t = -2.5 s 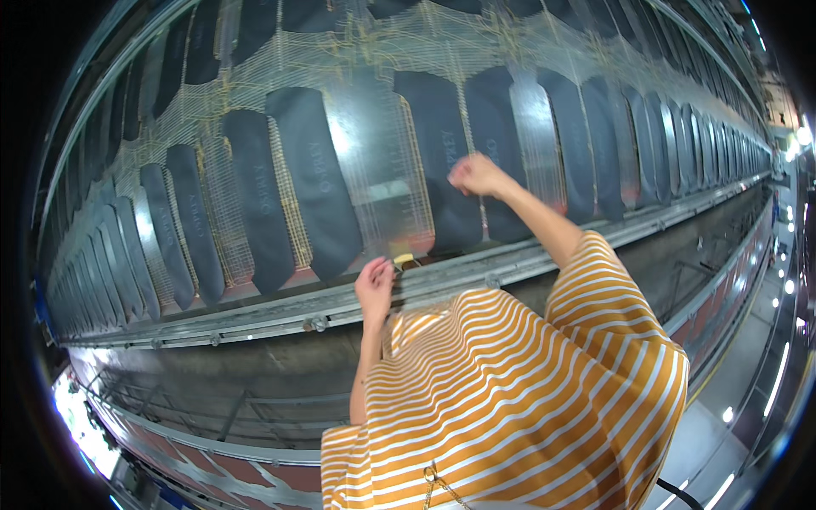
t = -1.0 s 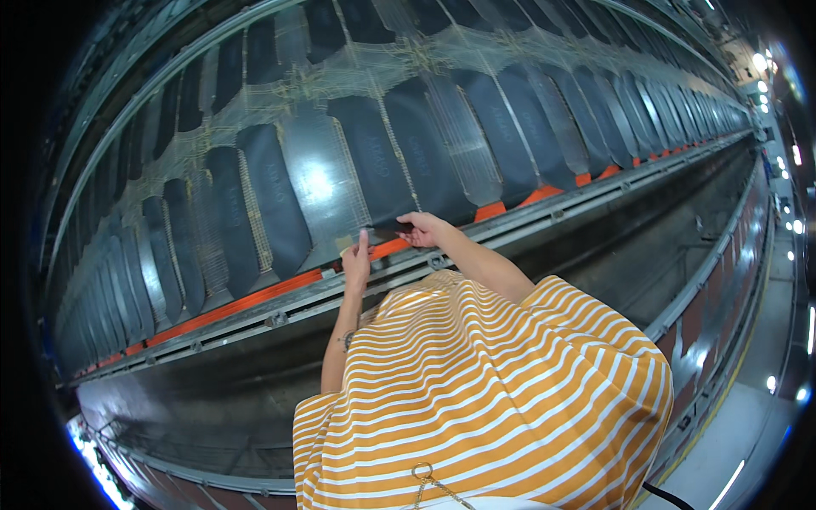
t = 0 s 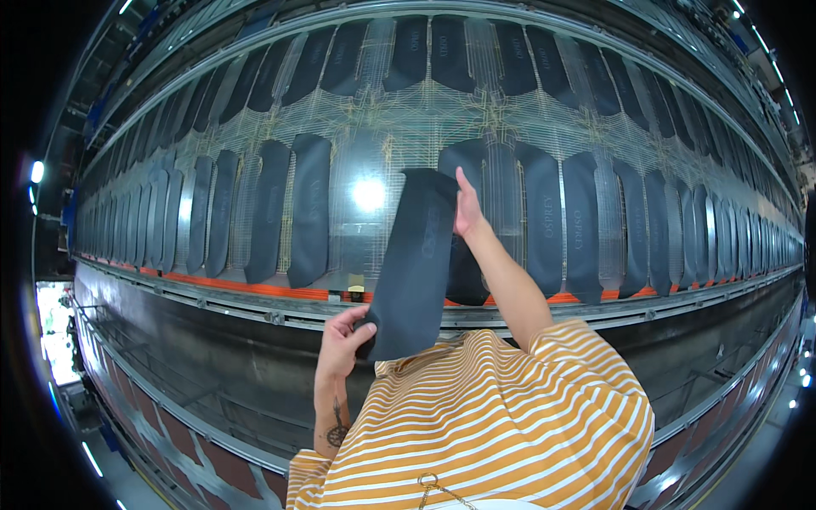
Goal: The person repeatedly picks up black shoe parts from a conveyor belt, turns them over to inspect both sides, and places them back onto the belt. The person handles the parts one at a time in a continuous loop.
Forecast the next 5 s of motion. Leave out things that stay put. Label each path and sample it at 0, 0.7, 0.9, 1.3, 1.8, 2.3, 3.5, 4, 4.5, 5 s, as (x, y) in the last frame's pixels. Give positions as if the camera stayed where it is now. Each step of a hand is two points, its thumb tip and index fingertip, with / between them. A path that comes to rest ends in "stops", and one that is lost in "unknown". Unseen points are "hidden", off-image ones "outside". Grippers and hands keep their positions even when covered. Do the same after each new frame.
black OSPREY shoe part: (418, 261) (390, 197) stops
black OSPREY shoe part: (467, 223) (467, 223) (467, 223) (456, 214) (456, 218) (452, 207) (465, 199) (446, 203) stops
left hand: (371, 326)/(369, 306) (376, 272)/(371, 264) (405, 286)/(402, 277) (432, 303)/(433, 292) (435, 276)/(441, 282) (419, 203)/(433, 204) (451, 295)/(448, 292) (449, 286)/(446, 288) (513, 299)/(513, 290) (516, 300)/(509, 293)
right hand: (459, 170)/(421, 181) (417, 136)/(419, 134) (481, 248)/(483, 248) (463, 289)/(474, 282) (462, 278)/(459, 282) (474, 204)/(471, 213) (458, 117)/(456, 110) (503, 167)/(501, 160) (552, 286)/(551, 288) (545, 276)/(550, 286)

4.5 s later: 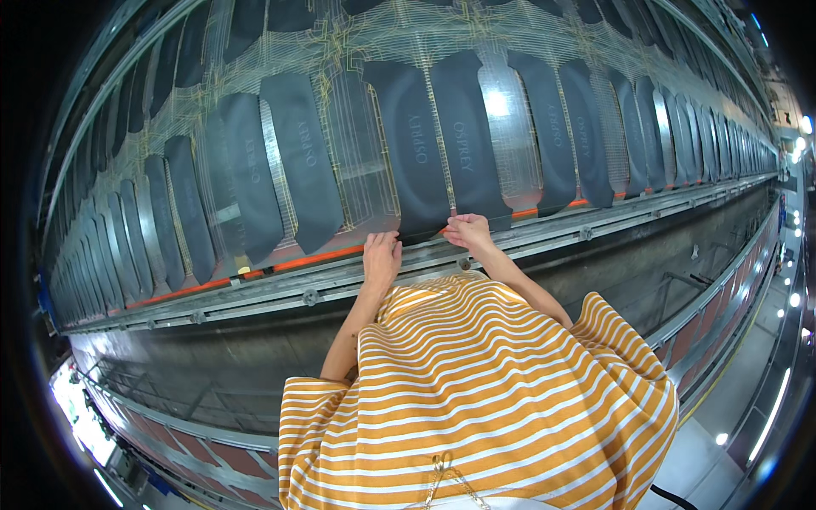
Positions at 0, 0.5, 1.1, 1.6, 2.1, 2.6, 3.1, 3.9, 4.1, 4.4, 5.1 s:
black OSPREY shoe part: (414, 147) (414, 148) (414, 141) (411, 105) (394, 179) (406, 159) (397, 128) (391, 137) stops
left hand: (400, 244)/(397, 234) (406, 243)/(398, 236) (414, 213)/(415, 214) (370, 222)/(375, 207) (397, 254)/(395, 242) (408, 257)/(407, 247) (395, 212)/(390, 208) (402, 234)/(395, 228) (395, 235)/(385, 233) (444, 230)/(435, 224) (465, 230)/(460, 217)
right hand: (450, 218)/(452, 220) (438, 208)/(446, 219) (440, 195)/(440, 203) (504, 57)/(419, 88) (398, 115)/(420, 120) (393, 86)/(392, 86) (437, 71)/(443, 68) (498, 201)/(505, 195) (499, 207)/(505, 199) (501, 215)/(501, 204) (503, 216)/(499, 205)

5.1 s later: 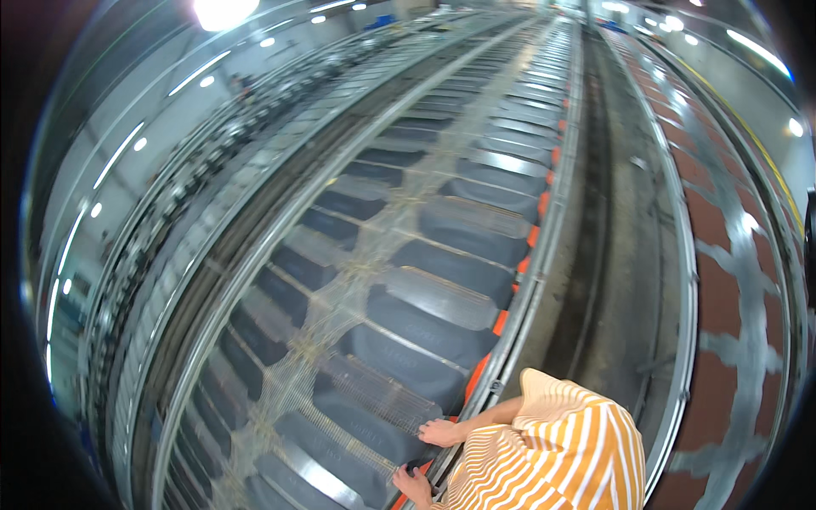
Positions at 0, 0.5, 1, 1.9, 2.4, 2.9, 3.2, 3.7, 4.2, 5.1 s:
black OSPREY shoe part: (367, 427) (367, 427) (367, 427) (362, 424) (363, 427) (350, 423) (361, 422) (306, 442) (368, 435) (344, 412)
left hand: (417, 470)/(406, 467) (420, 469)/(413, 466) (422, 470)/(418, 467) (425, 471)/(426, 471) (423, 470)/(422, 468) (394, 458)/(413, 453) (409, 451)/(413, 450) (287, 458)/(297, 450) (305, 436)/(317, 423) (416, 469)/(415, 467)
right hand: (435, 439)/(427, 436) (441, 439)/(438, 434) (444, 442)/(442, 436) (432, 438)/(439, 429) (421, 442)/(431, 437) (404, 444)/(406, 445) (408, 433)/(417, 439) (290, 424)/(312, 432) (426, 442)/(431, 436) (305, 370)/(304, 365)

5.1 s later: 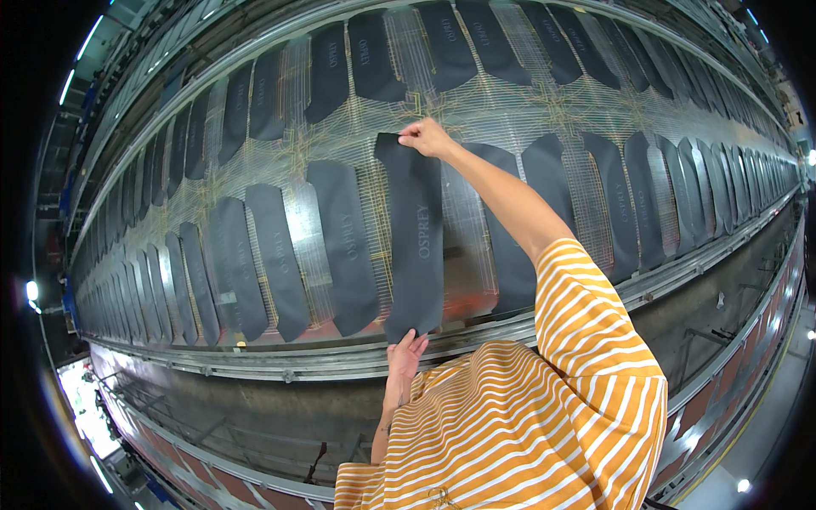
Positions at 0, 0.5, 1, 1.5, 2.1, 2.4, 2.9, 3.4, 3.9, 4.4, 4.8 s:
black OSPREY shoe part: (414, 236) (398, 231) (407, 232) stops
black OSPREY shoe part: (505, 236) (505, 236) (507, 223) (501, 234) (497, 227) (510, 224) (598, 280) (543, 339) (589, 379) (571, 363) (541, 314)
left hand: (413, 334)/(412, 330) (416, 312)/(417, 309) (471, 325)/(470, 313) (493, 323)/(486, 320) (482, 302)/(486, 309) (511, 290)/(511, 293) (578, 353)/(563, 326) (356, 463)/(351, 453) outside/(367, 505) (389, 502)/(365, 492) (403, 451)/(390, 439)
right hand: (400, 143)/(401, 136) (424, 149)/(428, 134) (532, 292)/(533, 299) (526, 297)/(527, 296) (522, 280)/(525, 285) (523, 279)/(525, 288) (654, 203)/(608, 225) (641, 236)/(633, 222) (685, 272)/(687, 253) (661, 249)/(657, 229) (604, 211)/(597, 203)

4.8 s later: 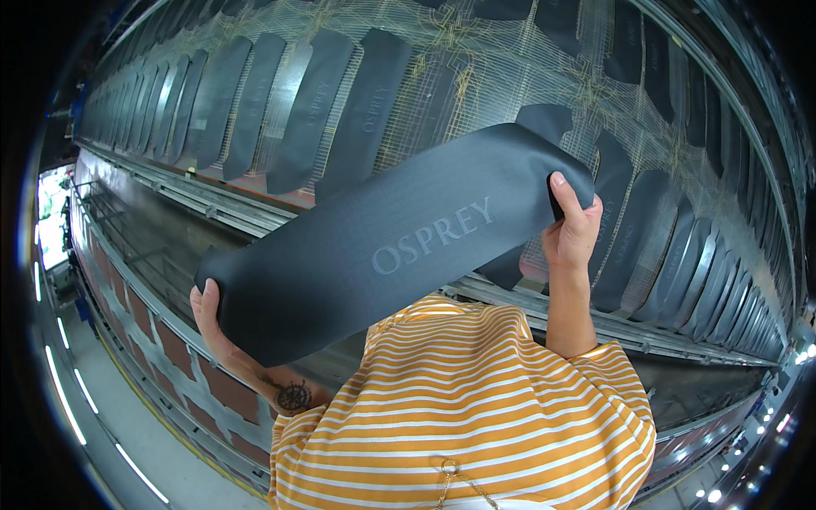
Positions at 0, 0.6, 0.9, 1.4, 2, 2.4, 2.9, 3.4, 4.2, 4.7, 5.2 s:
black OSPREY shoe part: (408, 236) (471, 126) (462, 141) stops
black OSPREY shoe part: (542, 124) (542, 124) (542, 124) (525, 216) (524, 228) (541, 221) (686, 301) (603, 317) (588, 268) (563, 190) (528, 207)
left hand: (211, 292)/(209, 274) (418, 230)/(418, 226) (421, 225)/(420, 222) (463, 269)/(463, 258) (489, 234)/(492, 227) (493, 229)/(487, 227) (571, 220)/(578, 204) (534, 137)/(546, 148) (440, 195)/(439, 189) (472, 274)/(471, 270) (481, 250)/(481, 247)
right hand: (558, 179)/(556, 168) (507, 58)/(508, 62) (538, 136)/(544, 134) (507, 253)/(516, 256) (508, 248)/(503, 247) (511, 224)/(506, 227) (621, 203)/(610, 208) (591, 341)/(590, 335) (626, 263)/(627, 257) (572, 98)/(573, 93) (667, 167)/(673, 150)

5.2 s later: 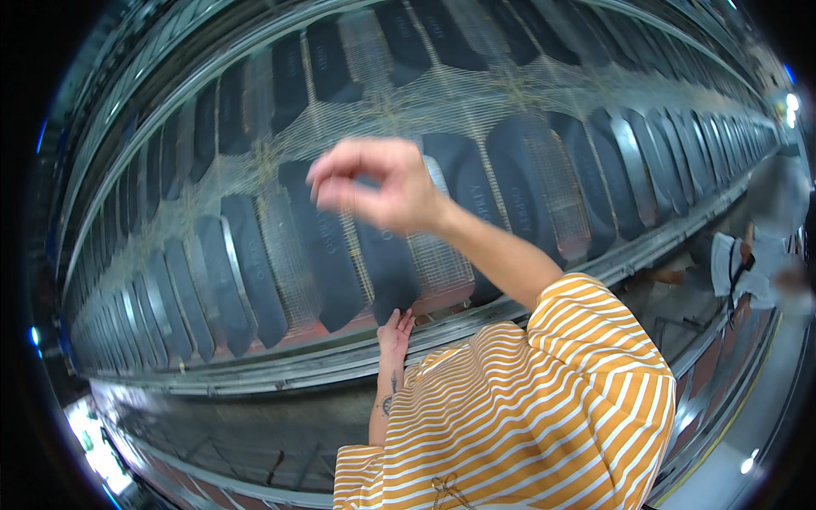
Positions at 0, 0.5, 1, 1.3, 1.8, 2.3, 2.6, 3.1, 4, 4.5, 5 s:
black OSPREY shoe part: (388, 261) (379, 229) stops
left hand: (398, 310)/(399, 307) (397, 342)/(398, 339) (415, 307)/(416, 305) (425, 289)/(425, 287) (424, 282)/(424, 281) (403, 300)/(403, 298) (397, 308)/(397, 307) (400, 311)/(399, 310) (401, 308)/(402, 308) (400, 310)/(401, 309) (463, 302)/(457, 292)
right hand: (330, 198)/(322, 181) outside unknown

